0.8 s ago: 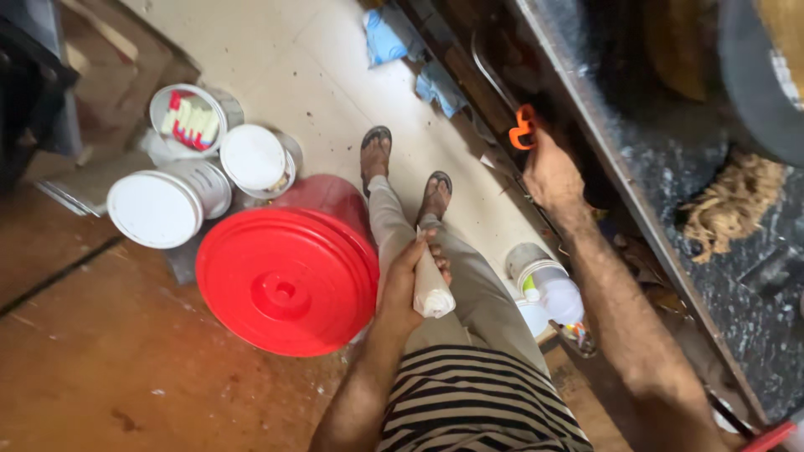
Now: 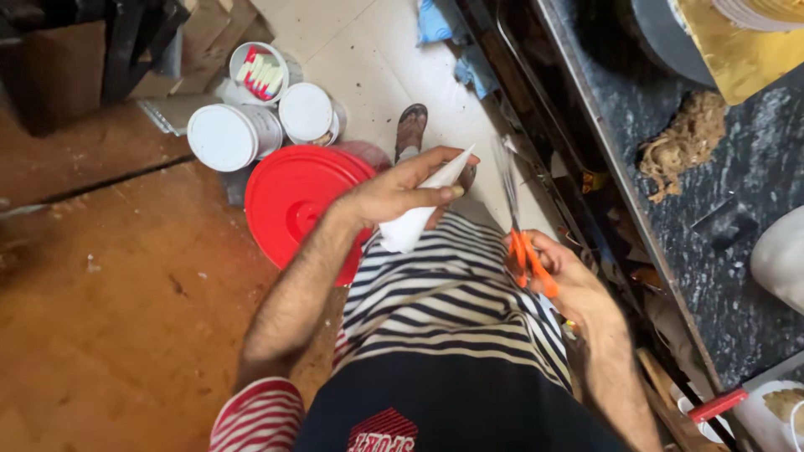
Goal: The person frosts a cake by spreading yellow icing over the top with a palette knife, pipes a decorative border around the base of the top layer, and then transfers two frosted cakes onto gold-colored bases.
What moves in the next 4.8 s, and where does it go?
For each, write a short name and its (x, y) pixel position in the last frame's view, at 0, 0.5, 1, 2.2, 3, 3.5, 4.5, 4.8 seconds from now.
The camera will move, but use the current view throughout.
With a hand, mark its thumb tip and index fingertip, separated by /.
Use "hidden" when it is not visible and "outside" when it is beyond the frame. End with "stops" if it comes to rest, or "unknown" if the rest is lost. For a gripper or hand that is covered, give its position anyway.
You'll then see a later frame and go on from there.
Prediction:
white piping bag: (421, 207) (374, 209) (320, 179) outside outside outside outside outside
orange-handled scissors: (519, 232) (486, 231) (450, 206) outside stops
large yellow cake on gold board: (758, 23) (758, 23) (758, 23) (758, 23) (758, 23) (732, 5) outside outside
dark grey cake turntable: (685, 38) (685, 38) (685, 38) (685, 38) (685, 38) (680, 39) (682, 20) (683, 21)
left hand: (451, 194)/(470, 157) (423, 196)/(440, 175) (369, 169)/(392, 149) (690, 156)/(693, 152) (628, 129)/(655, 72) (579, 67)/(596, 9) (558, 39)/outside (572, 57)/(588, 8)
right hand: (516, 283)/(504, 242) (492, 293)/(477, 240) (455, 265)/(445, 215) (792, 280)/(784, 260) outside outside/(797, 205) outside outside

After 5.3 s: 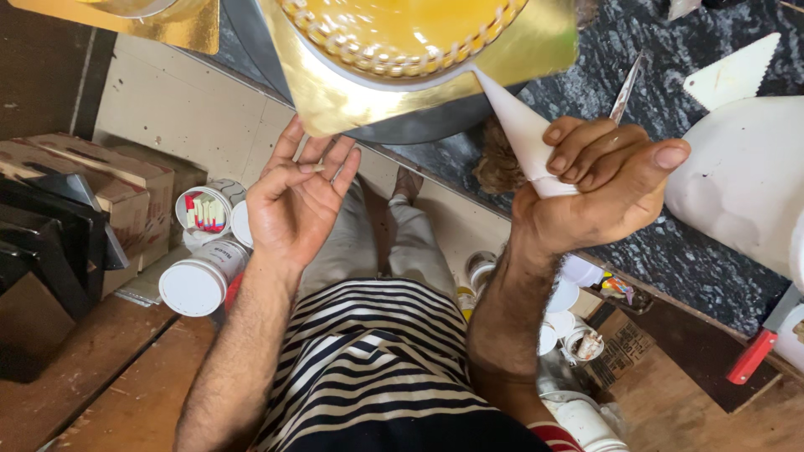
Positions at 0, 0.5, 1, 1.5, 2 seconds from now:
white piping bag: (525, 138) (539, 142) (627, 171) (603, 121) hidden
large yellow cake on gold board: (404, 30) (410, 33) outside stops
dark grey cake turntable: (402, 65) (404, 66) outside stops
small yellow cake on gold board: (126, 13) (126, 13) (126, 13) (126, 13) outside
left hand: (307, 169)/(310, 112) (313, 173)/(316, 112) (320, 140)/(285, 53) (194, 91)/(204, 68) outside
right hand: (686, 170)/(598, 187) (701, 179)/(613, 193) (678, 99)/(672, 95) (521, 203)/(528, 194) (167, 214)/(178, 146)

